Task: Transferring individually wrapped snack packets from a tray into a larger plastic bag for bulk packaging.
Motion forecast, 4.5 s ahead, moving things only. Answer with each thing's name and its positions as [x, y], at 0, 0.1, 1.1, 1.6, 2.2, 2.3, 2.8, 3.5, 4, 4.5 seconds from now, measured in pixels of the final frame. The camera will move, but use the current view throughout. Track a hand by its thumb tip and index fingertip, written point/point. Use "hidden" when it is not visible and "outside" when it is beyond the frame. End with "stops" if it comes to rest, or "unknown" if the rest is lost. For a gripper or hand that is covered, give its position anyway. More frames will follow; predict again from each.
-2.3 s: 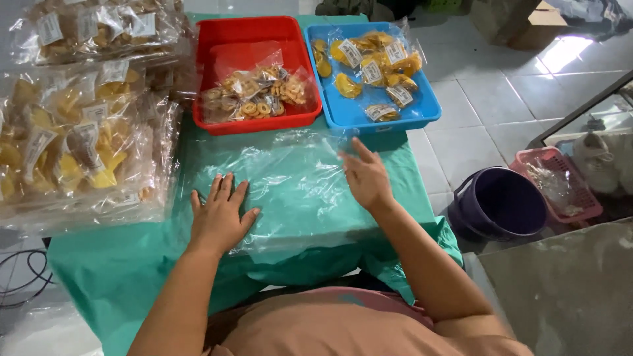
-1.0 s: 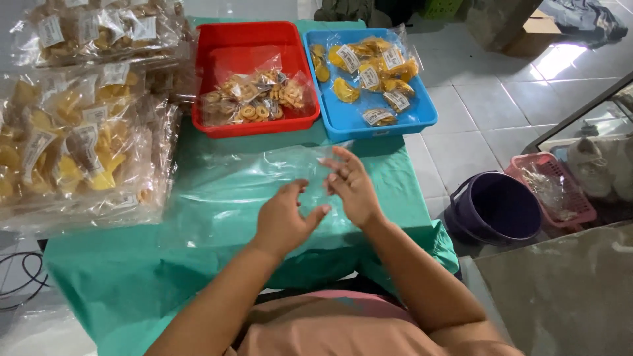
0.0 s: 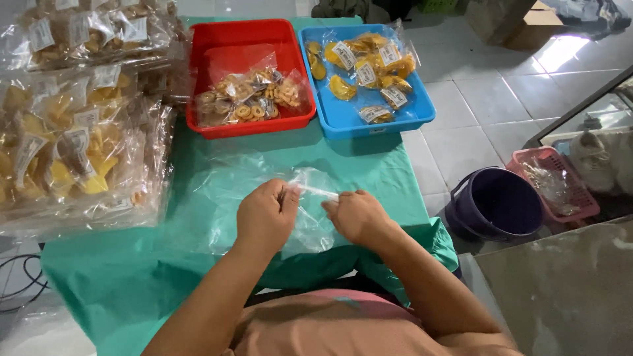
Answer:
large clear plastic bag: [267, 206] [259, 207] [272, 206] [271, 212] [259, 211] [259, 211] [270, 210] [263, 205] [254, 214] [269, 226]
blue plastic tray: [366, 79] [366, 79] [374, 95] stops
labeled yellow chip packet: [376, 115] [376, 115] [376, 115] [363, 131] [287, 223] [297, 237] [383, 228] [367, 228] [339, 253] [297, 237]
left hand: [297, 196]/[288, 204] [309, 206]/[291, 203] [339, 244]/[324, 200] [314, 222]/[309, 200] [317, 219]/[310, 196] [319, 230]/[316, 208] [338, 250]/[337, 223] [351, 251]/[336, 218] [329, 233]/[323, 202] [371, 260]/[371, 221]
right hand: [331, 213]/[329, 207] [327, 217]/[317, 195] [398, 128]/[397, 122] [380, 123]/[381, 103] [340, 200]/[338, 159] [347, 216]/[338, 165] [410, 221]/[401, 195] [390, 214]/[384, 194] [362, 225]/[359, 200] [334, 207]/[321, 198]

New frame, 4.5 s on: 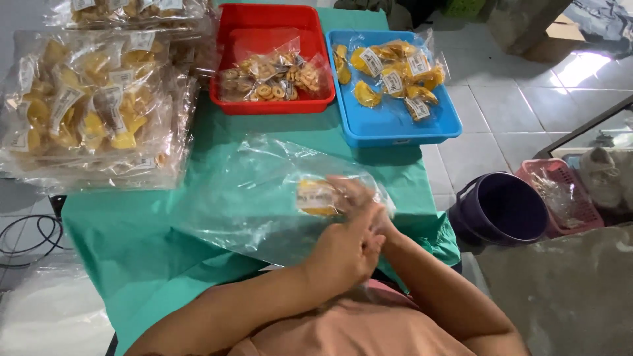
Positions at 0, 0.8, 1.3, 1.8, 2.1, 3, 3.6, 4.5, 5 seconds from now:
large clear plastic bag: [282, 200] [321, 211] [305, 204] [310, 200] [301, 193] [301, 185] [298, 187] [288, 181] [288, 181]
labeled yellow chip packet: [316, 197] [277, 159] [266, 155] [258, 135] [223, 145] stops
labeled yellow chip packet: [367, 94] [367, 94] [367, 94] [367, 94] [367, 94] [368, 99] [387, 113] [325, 165] [348, 161]
left hand: [378, 238]/[382, 201] [262, 166]/[248, 142] [267, 184]/[256, 166] [266, 187]/[254, 168] [260, 200]/[232, 176] [264, 195]/[240, 174] [295, 198]/[281, 179] [298, 185]/[305, 182] [278, 172]/[287, 186]
right hand: [345, 190]/[332, 181] [292, 168]/[295, 144] [294, 182]/[277, 173] [275, 172]/[275, 153] [315, 187]/[301, 172] [360, 113]/[365, 99] [377, 125]/[381, 113] [336, 160]/[334, 155] [364, 153]/[362, 151]

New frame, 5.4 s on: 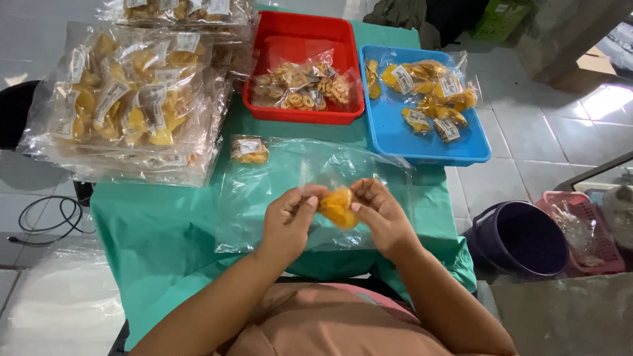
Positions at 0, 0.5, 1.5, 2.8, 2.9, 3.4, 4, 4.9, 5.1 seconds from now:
large clear plastic bag: [315, 193] [315, 193] [315, 193] [286, 197] [290, 198] [316, 212] [337, 218] stops
labeled yellow chip packet: [338, 207] [336, 235] [356, 208] [318, 198] [312, 197] [269, 187] [278, 186] [268, 169] [265, 166]
left hand: [313, 197]/[322, 196] [327, 210]/[333, 197] [334, 223]/[333, 205] [365, 213]/[363, 212] [368, 216]/[367, 215] [395, 261]/[395, 255] [275, 216]/[273, 196] [291, 203]/[290, 172] [288, 202]/[288, 172]
right hand: [356, 202]/[356, 190] [349, 209]/[349, 195] [351, 227]/[347, 225] [346, 184]/[329, 179] [343, 178]/[327, 177] [286, 192]/[275, 175] [301, 199]/[293, 200] [299, 208]/[285, 189] [340, 204]/[326, 180]

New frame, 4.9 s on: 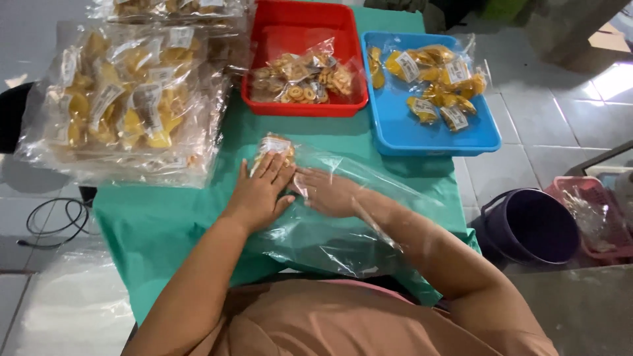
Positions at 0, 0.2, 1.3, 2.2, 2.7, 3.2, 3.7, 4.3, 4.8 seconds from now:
large clear plastic bag: [341, 210] [340, 210] [331, 192] [324, 193] [324, 193] [328, 199] [317, 207] [323, 209] [330, 210]
labeled yellow chip packet: [422, 110] [422, 110] [427, 90] [354, 216] [455, 175] [388, 184] [320, 195] [270, 203] [250, 199]
left hand: [295, 200]/[293, 169] [292, 199]/[290, 169] [307, 190]/[305, 166] [344, 230]/[330, 182] [287, 207]/[280, 183] [260, 212]/[241, 188] [378, 228]/[373, 190] [380, 220]/[384, 212] [322, 220]/[327, 201]
right hand: [303, 204]/[289, 186] [344, 200]/[330, 176] [428, 113]/[427, 99] [358, 237]/[369, 184] [453, 186]/[459, 166] [397, 196]/[388, 176] [337, 186]/[322, 176] [289, 197]/[278, 182] [277, 210]/[277, 188]

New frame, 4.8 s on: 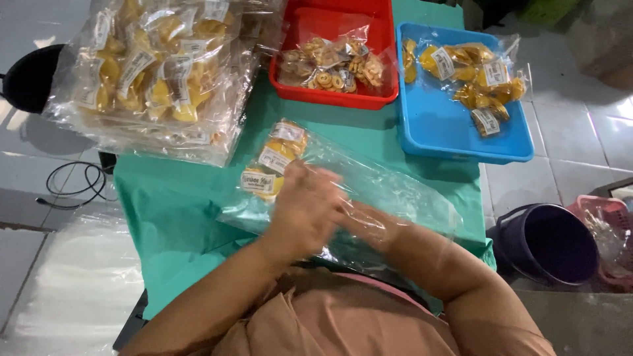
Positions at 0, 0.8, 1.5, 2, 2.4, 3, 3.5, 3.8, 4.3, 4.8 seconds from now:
large clear plastic bag: [341, 203] [351, 199] [331, 171] [334, 171] [330, 172] [336, 174] [334, 168] stops
labeled yellow chip packet: [261, 183] [253, 174] [245, 164] [249, 166] [253, 168] [257, 168] stops
labeled brownish snack packet: [485, 122] [485, 122] [486, 120] [457, 111] [441, 120] [339, 77] stops
labeled yellow chip packet: [486, 104] [486, 104] [486, 104] [486, 104] [486, 104] [472, 93] [450, 105] [349, 189] [355, 203] [348, 220]
left hand: [334, 212]/[340, 193] [281, 195]/[296, 167] [279, 181]/[298, 162] [278, 188]/[293, 163] [282, 195]/[296, 173] [279, 196]/[290, 179] [330, 193]/[338, 170] [335, 180]/[340, 165] [348, 208]/[353, 177] [342, 201]/[353, 192]
right hand: [287, 196]/[288, 174] [312, 185]/[299, 165] [489, 131]/[490, 126] [482, 120]/[477, 121] [437, 124]/[444, 112] [449, 106]/[461, 99] [446, 115]/[440, 99] [372, 205]/[354, 202] [368, 197]/[398, 148] [361, 203]/[368, 187]

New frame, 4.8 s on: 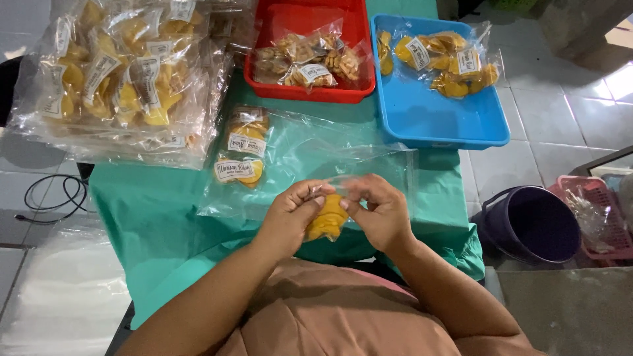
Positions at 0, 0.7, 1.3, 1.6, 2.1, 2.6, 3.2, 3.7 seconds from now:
large clear plastic bag: [312, 166] [312, 166] [312, 166] [312, 166] [312, 166] [311, 171] [303, 175] [319, 192]
labeled yellow chip packet: [325, 218] [330, 225] [342, 213] [356, 238] [433, 179] [320, 188] [277, 185] [257, 190]
left hand: [321, 199]/[332, 189] [310, 202]/[313, 195] [324, 209]/[321, 200] [339, 232]/[339, 221] [318, 228]/[324, 218] [364, 207]/[366, 195] [356, 219]/[349, 223] [227, 216]/[192, 197]
right hand: [340, 200]/[346, 184] [347, 220]/[341, 208] [347, 232]/[341, 208] [367, 246]/[354, 219] [451, 185]/[452, 170] [344, 183]/[327, 171] [311, 180]/[291, 164] [287, 196]/[266, 178]

